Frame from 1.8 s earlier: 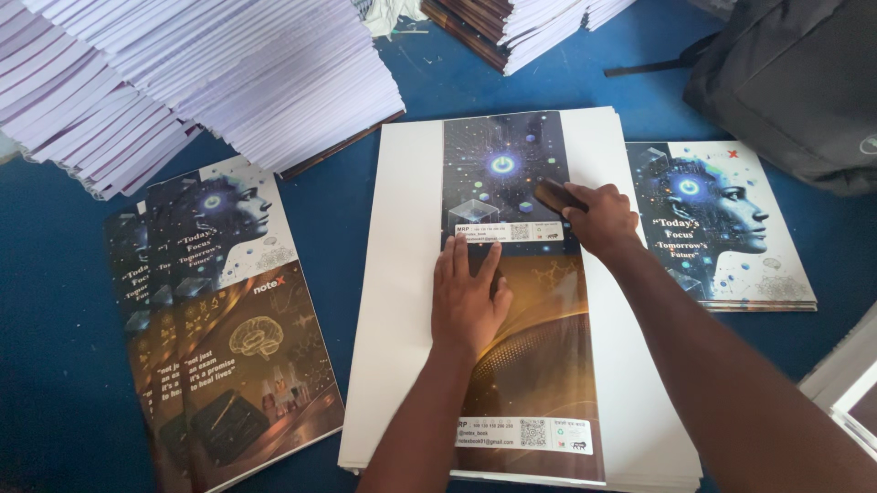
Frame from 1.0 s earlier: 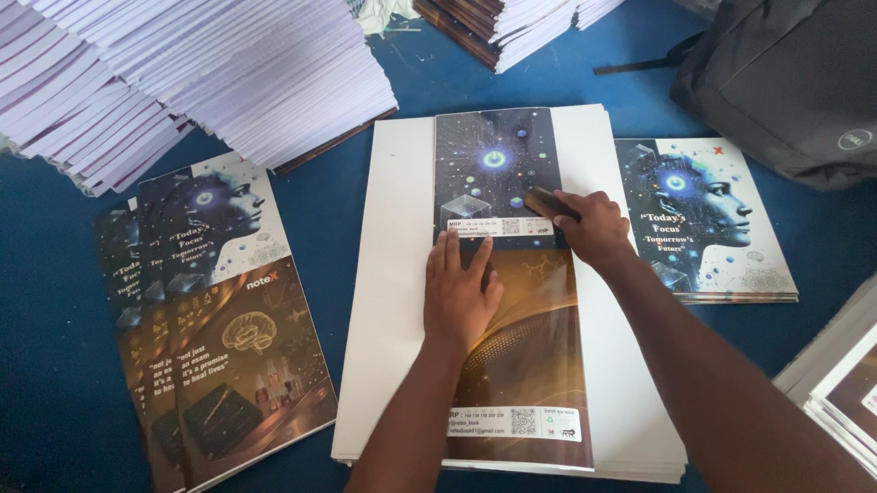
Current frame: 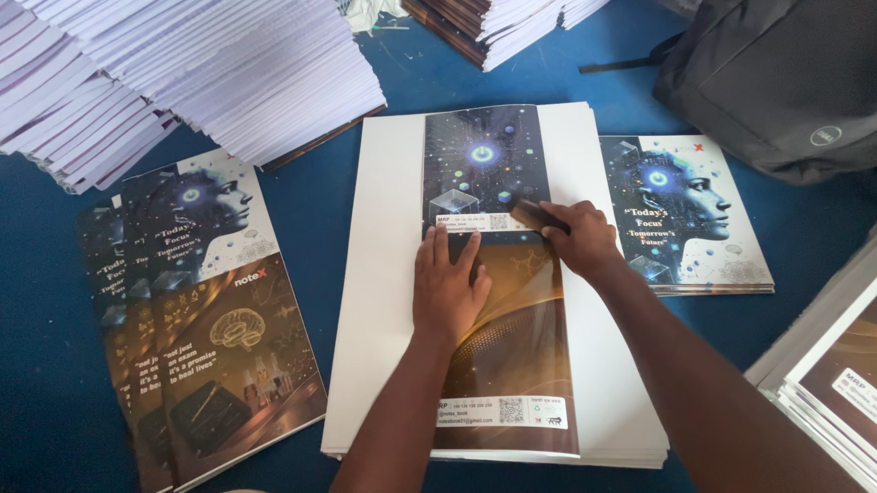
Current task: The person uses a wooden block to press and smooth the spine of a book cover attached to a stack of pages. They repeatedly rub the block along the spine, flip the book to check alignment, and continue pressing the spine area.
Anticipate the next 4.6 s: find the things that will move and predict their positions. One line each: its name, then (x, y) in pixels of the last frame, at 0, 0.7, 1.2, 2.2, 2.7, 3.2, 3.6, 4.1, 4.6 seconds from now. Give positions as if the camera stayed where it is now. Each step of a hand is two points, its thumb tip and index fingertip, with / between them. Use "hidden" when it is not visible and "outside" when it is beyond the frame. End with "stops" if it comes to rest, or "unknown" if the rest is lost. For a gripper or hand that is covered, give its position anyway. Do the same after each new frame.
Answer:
wooden block: (539, 219) (542, 233) (544, 242) (548, 264) (550, 281) (548, 296) (549, 313) (552, 331) (550, 359)
right hand: (545, 231)/(544, 204) (547, 247)/(547, 217) (552, 255)/(549, 227) (556, 278)/(551, 247) (558, 294)/(551, 264) (558, 310)/(548, 278) (558, 327)/(546, 294) (561, 344)/(549, 313) (565, 372)/(540, 342)

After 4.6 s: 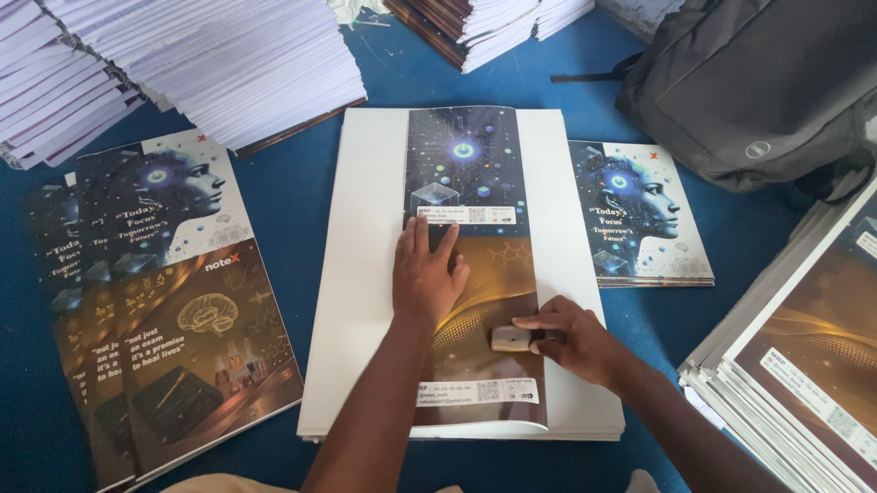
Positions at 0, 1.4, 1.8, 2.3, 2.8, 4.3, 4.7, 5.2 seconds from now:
wooden block: (521, 340) (526, 385) (535, 406) (539, 410) (578, 308) (629, 285) stops
left hand: (459, 258)/(453, 223) (457, 257)/(452, 223) (458, 258)/(451, 224) (457, 258)/(451, 224) (455, 258)/(450, 224) (456, 261)/(447, 232) (514, 244)/(453, 237) (531, 255)/(461, 224)
right hand: (535, 352)/(512, 325) (541, 387)/(508, 369) (554, 403)/(529, 393) (560, 408)/(530, 399) (572, 304)/(559, 282) (528, 286)/(541, 267) (534, 263)/(519, 265) (571, 233)/(518, 258)

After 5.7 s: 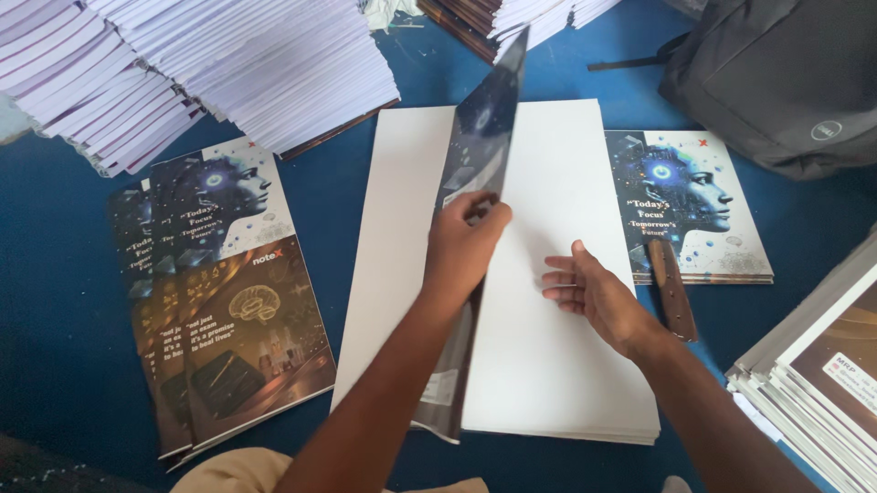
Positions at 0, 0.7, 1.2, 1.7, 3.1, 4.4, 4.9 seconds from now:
printed book cover with white inside: (473, 253) (418, 271) (353, 294) (272, 297) (216, 267) (231, 273) (231, 273)
left hand: (508, 208)/(492, 197) (380, 226)/(361, 183) (308, 280)/(279, 244) (236, 292)/(212, 254) (158, 269)/(137, 244) (367, 286)/(352, 263) (374, 289)/(354, 263)
right hand: (580, 245)/(544, 267) (574, 248)/(543, 272) (568, 250)/(543, 270) (564, 254)/(543, 273) (564, 260)/(546, 273) (543, 294)/(553, 274) (578, 294)/(618, 263)

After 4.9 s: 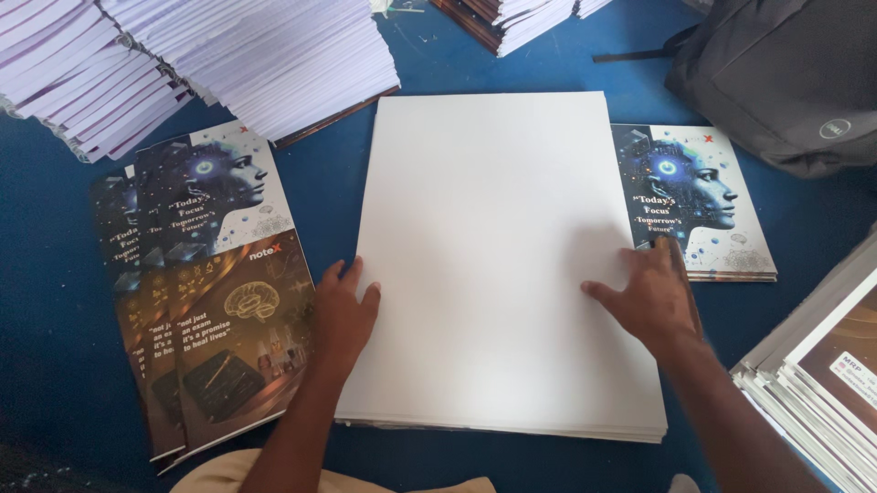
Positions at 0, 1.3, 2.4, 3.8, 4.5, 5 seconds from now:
printed book cover with white inside: (495, 248) (508, 243) (537, 252) (563, 260) (555, 256) (545, 256)
left hand: (377, 286)/(355, 259) (360, 274)/(348, 261) (392, 281)/(385, 263) (434, 285)/(430, 267) (443, 287)/(437, 268) (447, 289)/(440, 270)
right hand: (586, 291)/(625, 259) (642, 258)/(646, 253) (680, 253)/(682, 244) (610, 267)/(593, 230) (563, 275)/(606, 215) (537, 280)/(581, 215)

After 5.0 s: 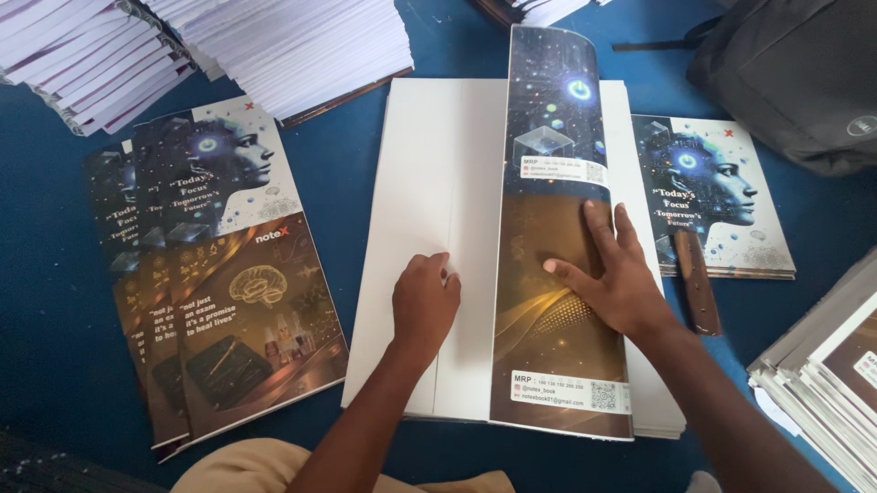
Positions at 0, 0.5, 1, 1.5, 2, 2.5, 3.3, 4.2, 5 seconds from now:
printed book cover with white inside: (558, 244) (545, 243) (534, 243) (532, 245) (533, 243) (524, 246) stops
left hand: (454, 277)/(446, 257) (457, 275)/(462, 260) (473, 269)/(461, 264) (474, 276)/(442, 248) (470, 270)/(445, 252) (458, 272)/(434, 247) (455, 274)/(435, 247) (485, 256)/(473, 234) (506, 242)/(481, 211)
right hand: (549, 268)/(593, 203) (523, 269)/(568, 203) (506, 264)/(549, 200) (532, 245)/(548, 201) (548, 240)/(590, 194) (533, 243)/(575, 193) (524, 246)/(565, 194) (522, 248)/(558, 203) (522, 248)/(555, 209)

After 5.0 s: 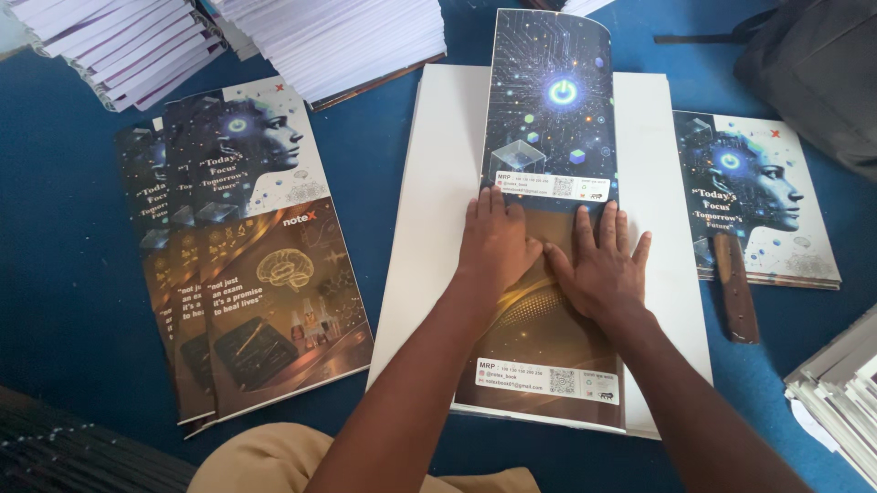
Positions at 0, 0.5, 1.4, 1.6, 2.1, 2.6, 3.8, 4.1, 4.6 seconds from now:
wooden block: (734, 288) (734, 288) (734, 288) (734, 288) (727, 274) (726, 273) (602, 263) (610, 245) (608, 209)
right hand: (549, 247)/(586, 207) (546, 248)/(591, 207) (646, 243)/(652, 220) (663, 246)/(669, 226) (730, 266)/(734, 256) (722, 282)/(742, 274) (605, 281)/(598, 245) (614, 260)/(612, 228) (614, 223)/(611, 196)

